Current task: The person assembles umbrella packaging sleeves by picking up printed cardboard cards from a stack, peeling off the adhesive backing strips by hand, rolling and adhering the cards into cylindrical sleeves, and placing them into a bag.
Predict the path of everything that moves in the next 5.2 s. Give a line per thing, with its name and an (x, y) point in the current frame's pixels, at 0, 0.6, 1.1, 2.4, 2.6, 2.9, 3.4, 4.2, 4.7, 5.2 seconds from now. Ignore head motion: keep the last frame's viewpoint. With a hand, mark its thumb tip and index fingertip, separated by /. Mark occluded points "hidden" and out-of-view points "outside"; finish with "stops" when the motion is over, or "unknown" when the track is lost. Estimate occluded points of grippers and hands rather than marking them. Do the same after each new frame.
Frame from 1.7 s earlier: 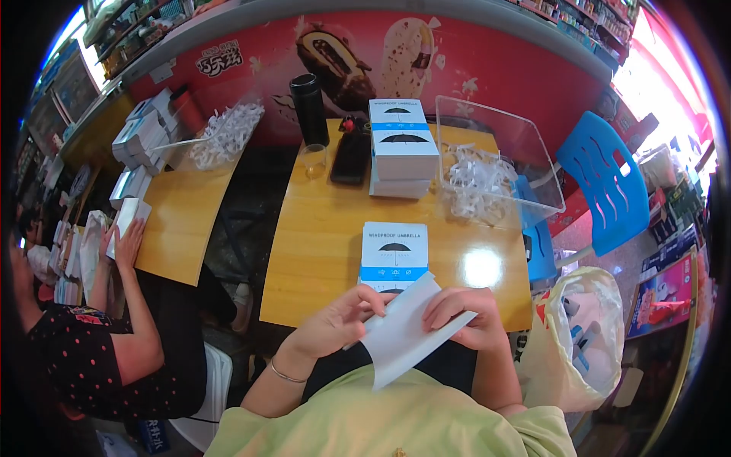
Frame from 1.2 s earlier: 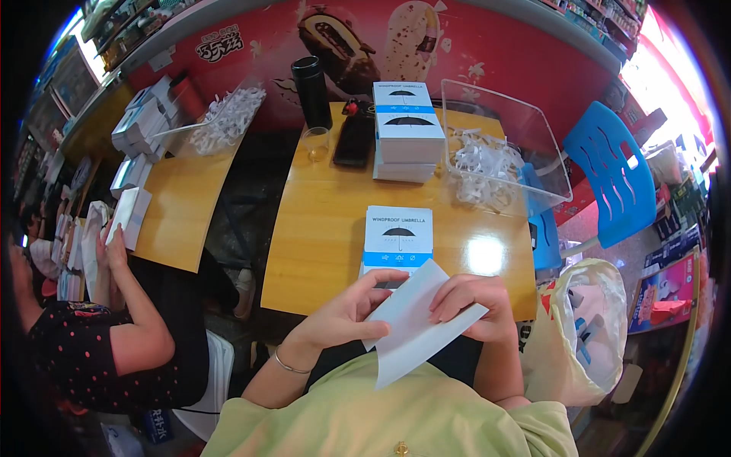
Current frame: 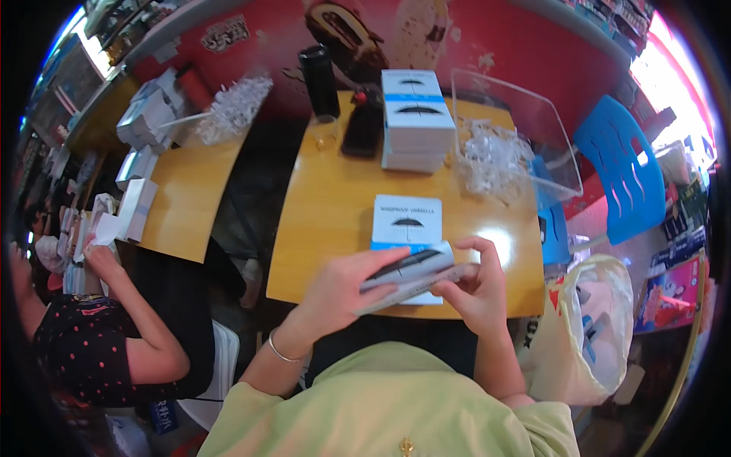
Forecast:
printed umbrella sleeve card: (409, 276) (414, 268) (442, 154) (440, 125) (439, 126) stops
left hand: (397, 289)/(404, 251) (390, 287)/(413, 243) (422, 172)/(440, 132) (402, 131)/(398, 113) (402, 131)/(398, 114) (399, 128)/(398, 116) (393, 126)/(395, 118) stops
right hand: (433, 287)/(453, 249) (447, 269)/(448, 250) (470, 171)/(474, 145) (458, 144)/(467, 131) (455, 146)/(465, 132) (454, 146)/(464, 134) (450, 147)/(462, 137) unknown

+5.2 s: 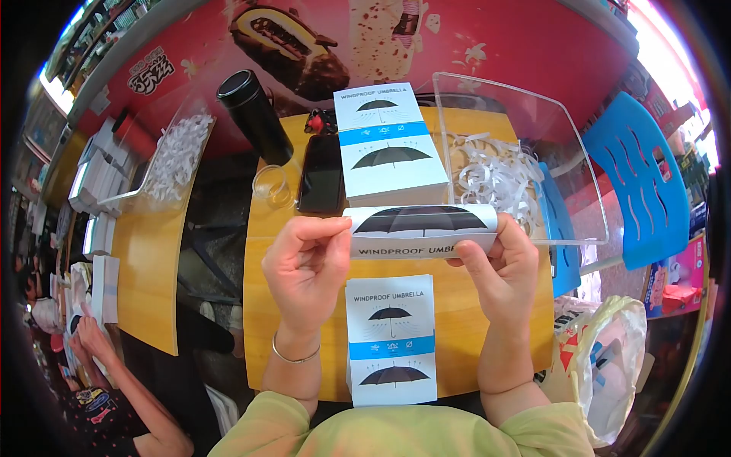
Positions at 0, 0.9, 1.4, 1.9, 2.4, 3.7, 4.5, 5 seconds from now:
printed umbrella sleeve card: (420, 231) (427, 226) (440, 223) (467, 231) (464, 230) (514, 398) hidden hidden
left hand: (344, 235)/(343, 228) (353, 253)/(320, 236) (381, 262)/(361, 243) (417, 285)/(410, 271) (414, 275)/(388, 233) (449, 435)/(455, 434) outside unknown
right hand: (454, 243)/(462, 229) (481, 233)/(473, 218) (480, 222)/(516, 176) (454, 257)/(555, 175) (527, 226)/(555, 184) (561, 382)/(580, 367) unknown

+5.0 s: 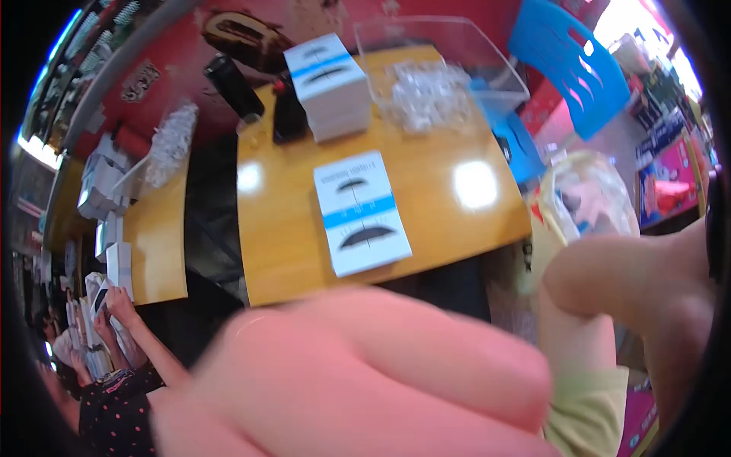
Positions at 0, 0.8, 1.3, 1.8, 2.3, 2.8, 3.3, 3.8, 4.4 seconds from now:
printed umbrella sleeve card: (360, 213) (360, 213) (360, 213) (360, 213) (359, 213) (357, 212) (354, 210) (390, 248) (332, 198)

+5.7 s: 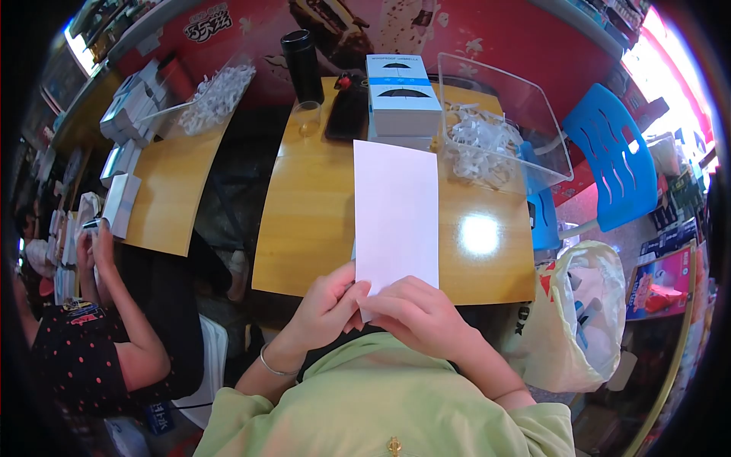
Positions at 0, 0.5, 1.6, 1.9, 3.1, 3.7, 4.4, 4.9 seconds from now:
printed umbrella sleeve card: (396, 223) (401, 225) (403, 234) (402, 233) (356, 233) (387, 263) (399, 295) (393, 275)
left hand: (366, 282)/(381, 280) (367, 282)/(383, 283) (371, 284)/(386, 292) (366, 279)/(380, 286) (319, 269)/(335, 262) (315, 255)/(365, 241) (377, 300)/(381, 251) (371, 275)/(375, 236)
right hand: (377, 318)/(364, 301) (379, 323)/(357, 303) (377, 318)/(365, 308) (395, 315)/(381, 312) (543, 126)/(548, 96) (429, 302)/(416, 287) (427, 308)/(424, 294) (421, 295)/(427, 271)

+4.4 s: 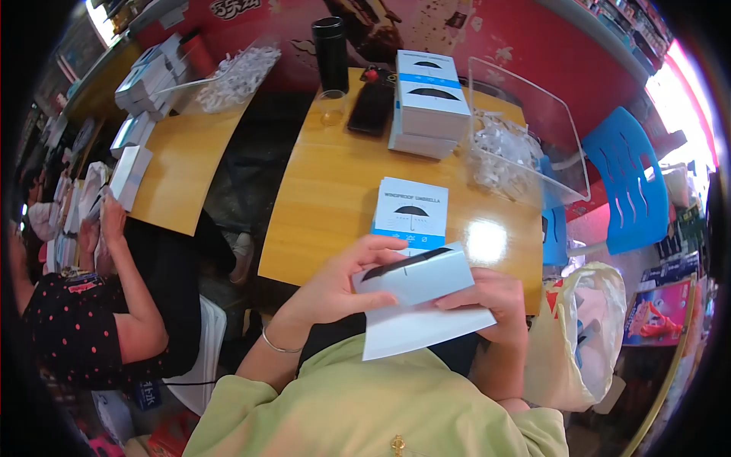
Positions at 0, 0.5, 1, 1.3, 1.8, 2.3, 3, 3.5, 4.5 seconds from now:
printed umbrella sleeve card: (418, 299) (413, 279) (418, 270) (427, 268) (437, 266) (439, 264) (437, 263) (435, 261) (433, 258)
left hand: (395, 302)/(404, 253) (390, 276)/(400, 237) (390, 274)/(408, 243) (386, 266)/(387, 231) (371, 267)/(380, 248) (384, 278)/(388, 255) (379, 266)/(386, 254) (376, 264)/(382, 250) (374, 263)/(375, 252)
right hand: (443, 315)/(443, 300) (438, 301)/(449, 278) (436, 282)/(455, 246) (453, 277)/(453, 260) (459, 274)/(462, 255) (460, 272)/(469, 257) (456, 274)/(466, 254) (456, 274)/(461, 255) (463, 267)/(461, 262)

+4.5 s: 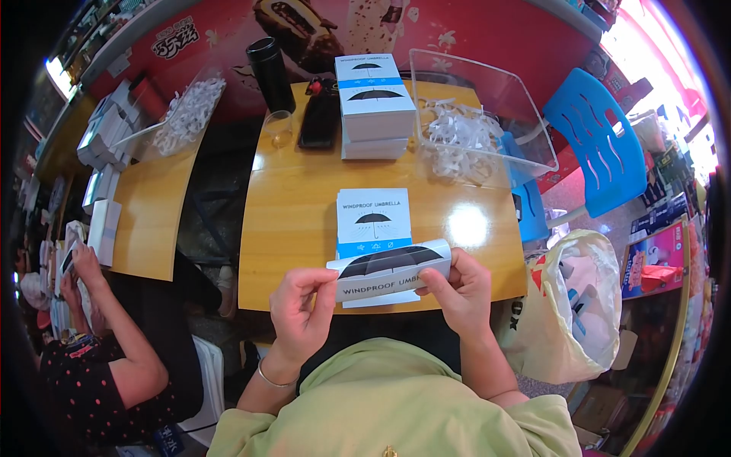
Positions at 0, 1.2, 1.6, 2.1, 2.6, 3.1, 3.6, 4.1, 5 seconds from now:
printed umbrella sleeve card: (389, 270) (404, 256) (441, 282) (573, 275) hidden hidden hidden hidden hidden
bunch of keys with red charm: (321, 86) (321, 86) (321, 86) (321, 86) (321, 86) (321, 86) (321, 86) (317, 79) (336, 27)
left hand: (330, 285)/(328, 275) (363, 291)/(350, 273) (381, 298)/(373, 277) (399, 304)/(404, 276) (312, 230)/(308, 214) (295, 230)/(295, 219) (307, 68)/(308, 58) (320, 74)/(310, 77) (324, 16)/(312, 24)
right hand: (423, 272)/(422, 267) (412, 261)/(438, 234) (484, 285)/(489, 290) (598, 302)/(605, 306) (625, 282)/(634, 277) (446, 270)/(448, 259) (424, 268)/(427, 266) (423, 264)/(429, 263) (446, 248)/(456, 242)

